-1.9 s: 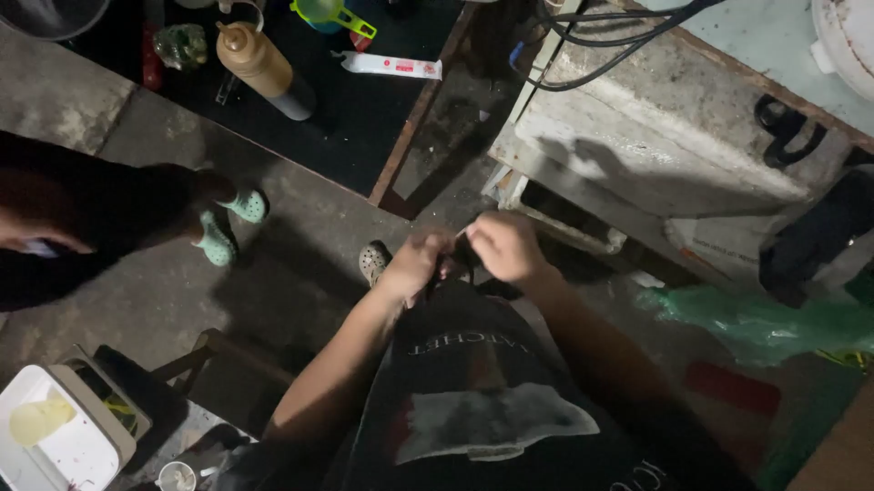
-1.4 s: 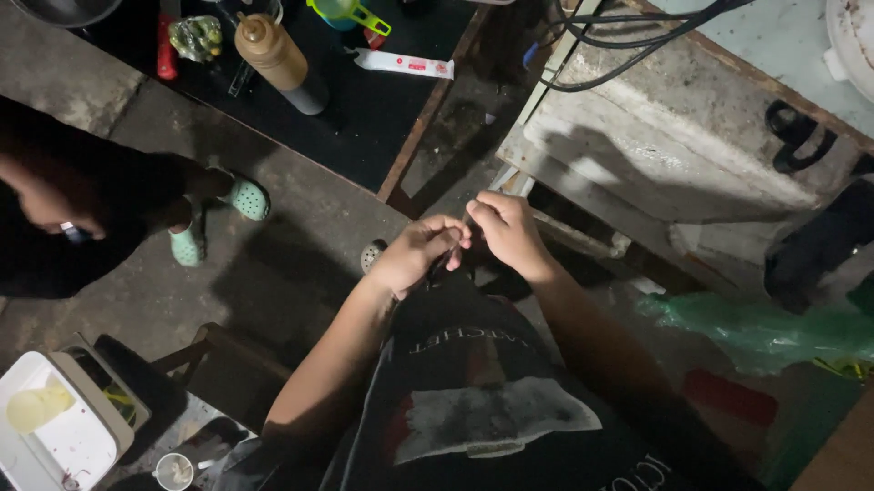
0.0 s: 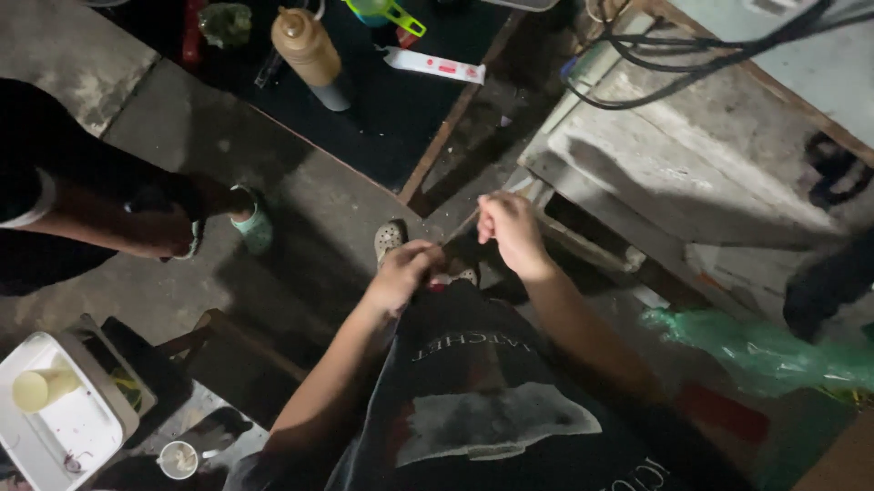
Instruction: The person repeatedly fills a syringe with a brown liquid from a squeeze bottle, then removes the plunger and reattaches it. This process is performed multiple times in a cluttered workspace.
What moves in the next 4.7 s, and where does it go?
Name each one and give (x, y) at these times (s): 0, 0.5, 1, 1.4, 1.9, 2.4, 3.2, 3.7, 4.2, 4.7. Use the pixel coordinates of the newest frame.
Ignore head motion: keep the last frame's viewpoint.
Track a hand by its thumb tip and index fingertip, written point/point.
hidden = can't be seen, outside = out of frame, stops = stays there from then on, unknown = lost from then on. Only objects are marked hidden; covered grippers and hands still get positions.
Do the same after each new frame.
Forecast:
brown sauce squeeze bottle: (313, 59) (313, 59) (305, 31) (294, 8) stops
long white packet with red label: (436, 65) (436, 65) (436, 65) (436, 65) (424, 74) (391, 145) (450, 213) (464, 241) (455, 236) (423, 202)
narrow knotted plastic sauce pouch: (452, 237) (272, 233) (247, 213) (292, 131) (328, 111) stops
left hand: (435, 252)/(446, 254) (276, 241)/(283, 242) (246, 212)/(250, 213) (284, 118)/(284, 123) (291, 119)/(292, 118) (347, 140)/(355, 138) (446, 186)/(456, 177) (458, 185)/(482, 177) (477, 201)/(485, 221) (423, 185)/(432, 206)
right hand: (484, 198)/(487, 217) (358, 104)/(352, 117) (334, 39)/(321, 56) (346, 47)/(354, 59) (431, 94)/(435, 59) (398, 176)/(402, 152) (463, 247)/(463, 261) (472, 284)/(477, 286) (470, 194)/(464, 184) (422, 176)/(418, 172)

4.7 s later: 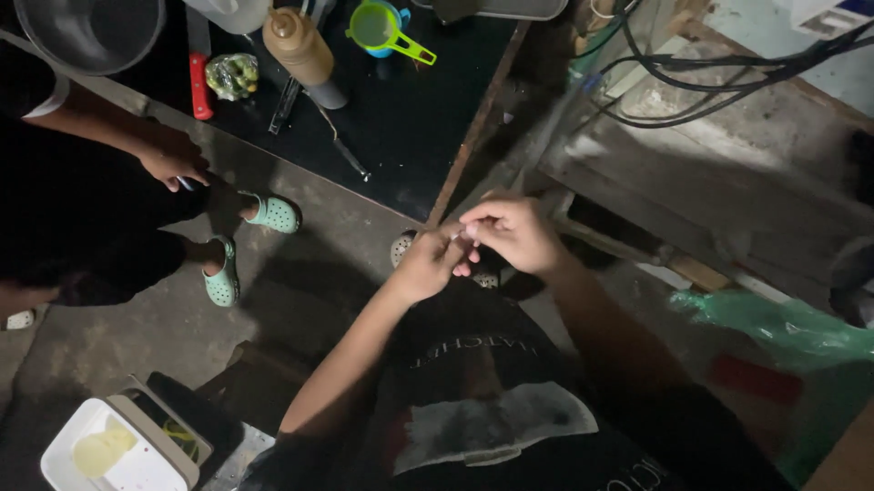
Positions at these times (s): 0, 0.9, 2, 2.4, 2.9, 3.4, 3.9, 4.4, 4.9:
long white packet with red label: (462, 240) hidden (432, 93) stops
narrow clear plastic tube bag: hidden (508, 195) (465, 226) (467, 255) (521, 258) (450, 246) (344, 227) (281, 258) (157, 320)
left hand: (467, 232)/(477, 251) (445, 226)/(458, 233) (460, 195)/(474, 199) (479, 198)/(492, 214) (534, 273)/(533, 267) (457, 251)/(457, 253) (350, 231)/(355, 234) unknown
right hand: (466, 224)/(462, 220) (580, 139)/(562, 164) (465, 288)/(464, 291) (493, 303)/(486, 287) (516, 251)/(526, 261) (461, 243)/(469, 243) (379, 171)/(381, 166) (311, 78)/(337, 15) (294, 76)/(302, 14)

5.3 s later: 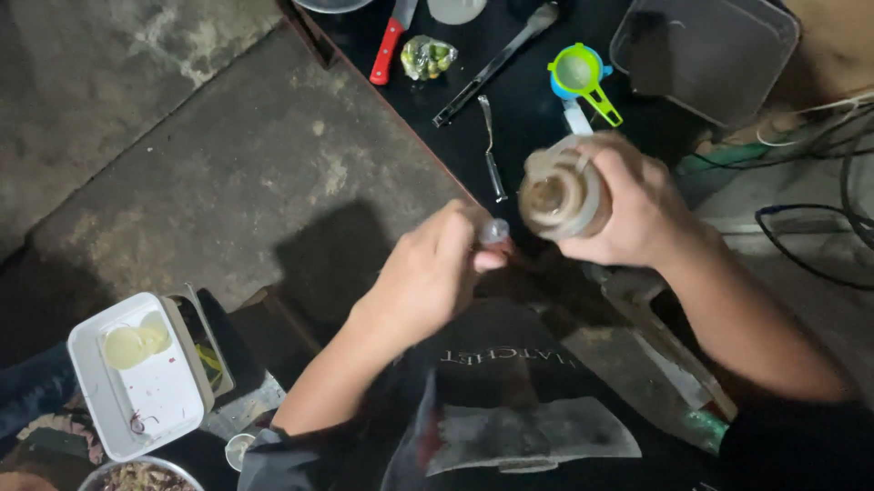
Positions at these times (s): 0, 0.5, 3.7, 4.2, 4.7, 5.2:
brown sauce squeeze bottle: (571, 191) (599, 272) (710, 62) (543, 104) (536, 76) (536, 81)
narrow clear plastic tube bag: (492, 235) (520, 273) (590, 87) (467, 114) (473, 147) (589, 254)
left hand: (500, 252)/(481, 241) (516, 282)/(500, 281) (611, 88)/(580, 114) (479, 154)/(500, 113) (475, 169)/(496, 133) (604, 225)/(606, 227)
right hand: (550, 228)/(574, 154) (593, 274)/(609, 226) (703, 128)/outside (515, 129)/(547, 63) (510, 93)/(563, 47) (593, 171)/(603, 144)

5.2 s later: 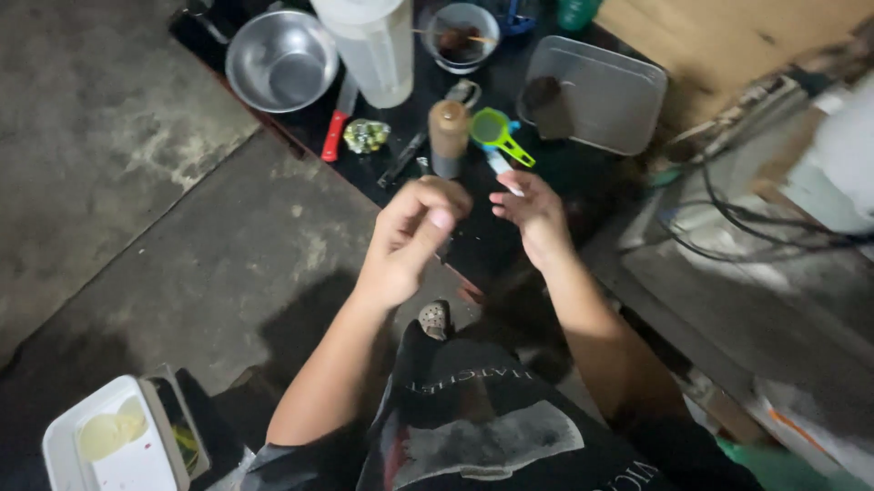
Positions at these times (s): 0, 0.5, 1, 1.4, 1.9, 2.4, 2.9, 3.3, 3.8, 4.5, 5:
narrow clear plastic tube bag: (445, 239) (594, 307) (655, 337) (697, 367) (712, 387) (710, 391) (688, 373) (684, 389) (663, 391) (631, 349) (624, 354)
left hand: (446, 213)/(456, 217) (596, 305)/(598, 304) (683, 335)/(684, 340) (742, 368)/(739, 373) (797, 395)/(790, 399) (804, 413)/(796, 416) (746, 367)/(743, 370) (744, 391)/(728, 385) (697, 402)/(693, 401) (635, 295)/(636, 305) (632, 280)/(635, 289)
right hand: (503, 200)/(507, 177) (596, 350)/(564, 304) (629, 335)/(639, 356) (647, 361)/(666, 386) (648, 384)/(648, 392) (686, 359)/(680, 374) (646, 371)/(623, 369) (651, 392)/(618, 380) (626, 407)/(616, 379) (624, 367)/(594, 388) (615, 390)/(590, 403)

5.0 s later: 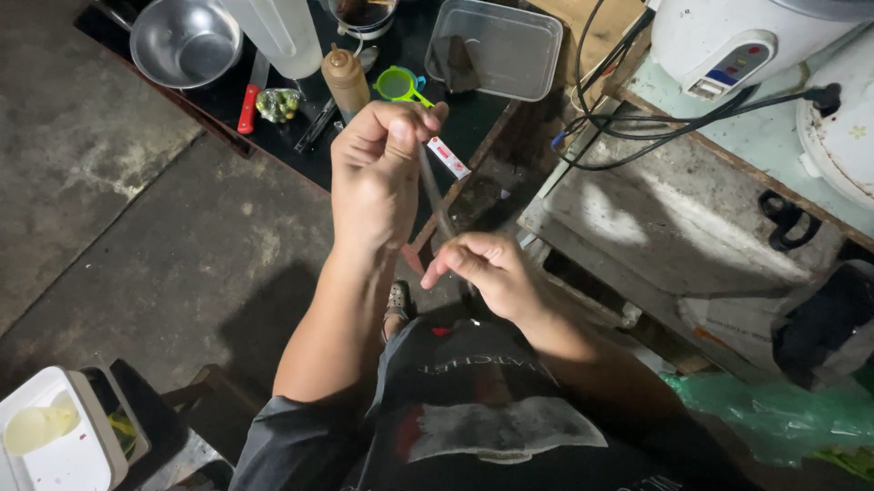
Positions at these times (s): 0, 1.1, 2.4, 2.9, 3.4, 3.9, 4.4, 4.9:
narrow clear plastic tube bag: (437, 205) (511, 190) (471, 231) (444, 244) (447, 264) (440, 284) (446, 291) (454, 286)
left hand: (405, 113)/(422, 131) (489, 227)/(480, 215) (456, 283)/(453, 278) (431, 267)/(437, 259) (434, 276)/(436, 294) (439, 282)/(436, 301) (444, 298)/(440, 292) (441, 288)/(444, 283)
right hand: (446, 250)/(435, 272) (538, 161)/(511, 168) (451, 257)/(445, 259) (425, 262)/(430, 272) (438, 287)/(426, 268) (443, 284)/(431, 272) (451, 286)/(455, 292) (459, 283)/(456, 290)

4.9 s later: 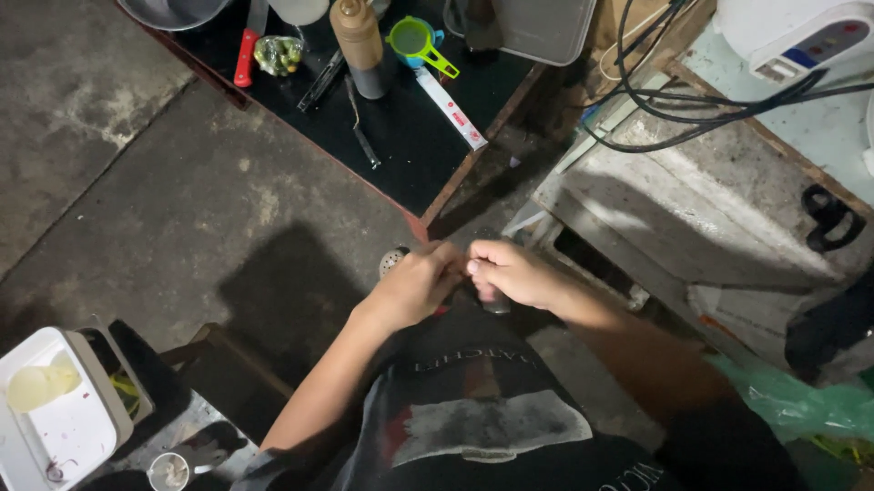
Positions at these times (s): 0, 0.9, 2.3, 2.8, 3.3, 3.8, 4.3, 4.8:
narrow clear plastic tube bag: (468, 273) (475, 267) (483, 255) (475, 261) (485, 275) (488, 282) (464, 275) (437, 245)
left hand: (455, 275)/(459, 270) (469, 276)/(475, 268) (495, 266)/(495, 274) (481, 284)/(471, 294) (485, 278)/(480, 271) (489, 280)/(496, 282) (462, 255)/(466, 266) (431, 244)/(443, 246)
right hand: (473, 269)/(469, 277) (479, 265)/(477, 278) (490, 277)/(486, 247) (493, 286)/(469, 259) (486, 278)/(472, 265) (499, 268)/(482, 237) (466, 281)/(471, 277) (452, 225)/(463, 236)

